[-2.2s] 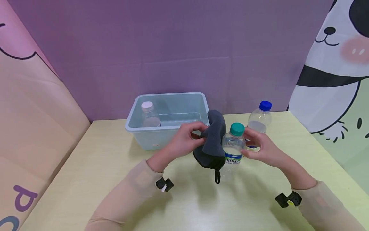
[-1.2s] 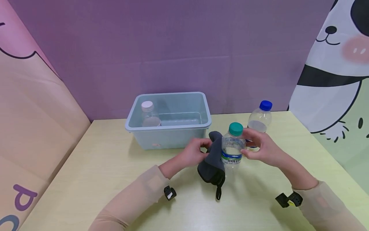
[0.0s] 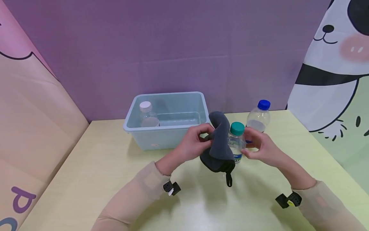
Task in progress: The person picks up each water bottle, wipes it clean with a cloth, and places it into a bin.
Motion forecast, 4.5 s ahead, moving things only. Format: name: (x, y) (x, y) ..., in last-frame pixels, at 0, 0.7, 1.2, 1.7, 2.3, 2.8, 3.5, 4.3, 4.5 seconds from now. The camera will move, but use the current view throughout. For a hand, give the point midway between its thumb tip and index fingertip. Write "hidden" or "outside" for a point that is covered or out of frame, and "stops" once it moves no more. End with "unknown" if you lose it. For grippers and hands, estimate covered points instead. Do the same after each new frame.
dark gray cloth: (219, 144) (212, 164) (219, 143) (215, 151) (211, 162) (219, 141) (206, 148) (193, 149) (193, 152)
left hand: (211, 139) (206, 156) (211, 136) (207, 145) (205, 155) (210, 135) (198, 142) (185, 144) (185, 146)
right hand: (233, 142) (233, 142) (232, 141) (231, 141) (231, 141) (232, 141) (230, 140) (228, 138) (226, 138)

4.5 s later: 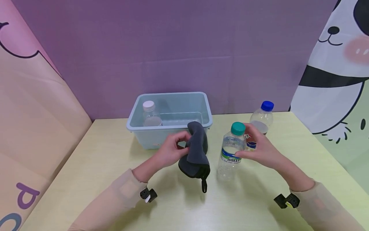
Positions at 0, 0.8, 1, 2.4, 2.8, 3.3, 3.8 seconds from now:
dark gray cloth: (195, 152) (198, 154) (197, 154) (199, 152) (201, 150) (202, 149) (208, 141)
left hand: (188, 146) (190, 148) (190, 147) (190, 146) (193, 145) (194, 144) (200, 136)

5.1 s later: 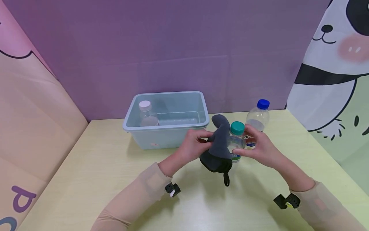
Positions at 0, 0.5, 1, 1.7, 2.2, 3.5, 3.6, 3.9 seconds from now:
dark gray cloth: (218, 146) (212, 164) (214, 154) (216, 146) (212, 165) (212, 148) stops
left hand: (210, 140) (205, 155) (207, 146) (209, 140) (206, 158) (205, 140) stops

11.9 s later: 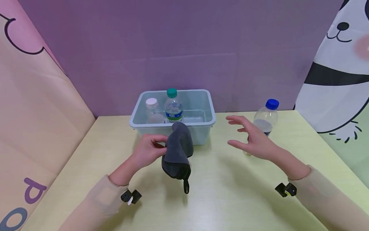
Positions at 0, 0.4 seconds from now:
right hand: (222, 129) (236, 131)

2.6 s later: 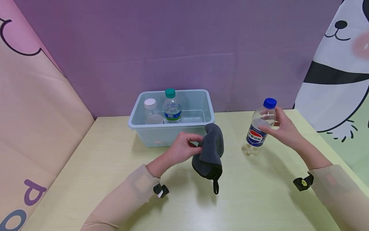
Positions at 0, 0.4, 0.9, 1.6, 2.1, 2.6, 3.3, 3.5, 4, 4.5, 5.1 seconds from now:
dark gray cloth: (209, 153) (208, 156) (209, 159) (218, 145) (234, 138) (237, 140) (225, 164) (227, 158) (232, 149) (241, 138) (232, 155)
Pepsi bottle with blue cap: (259, 128) (259, 130) (252, 143) (248, 151) (251, 150) (253, 150) (246, 151) (247, 150) (251, 150) (256, 148) (252, 149)
left hand: (201, 145) (201, 148) (202, 153) (209, 138) (225, 131) (230, 134) (220, 155) (222, 150) (225, 141) (235, 131) (225, 145)
right hand: (255, 116) (254, 118) (249, 131) (245, 141) (245, 143) (245, 142) (241, 143) (242, 143) (244, 143) stops

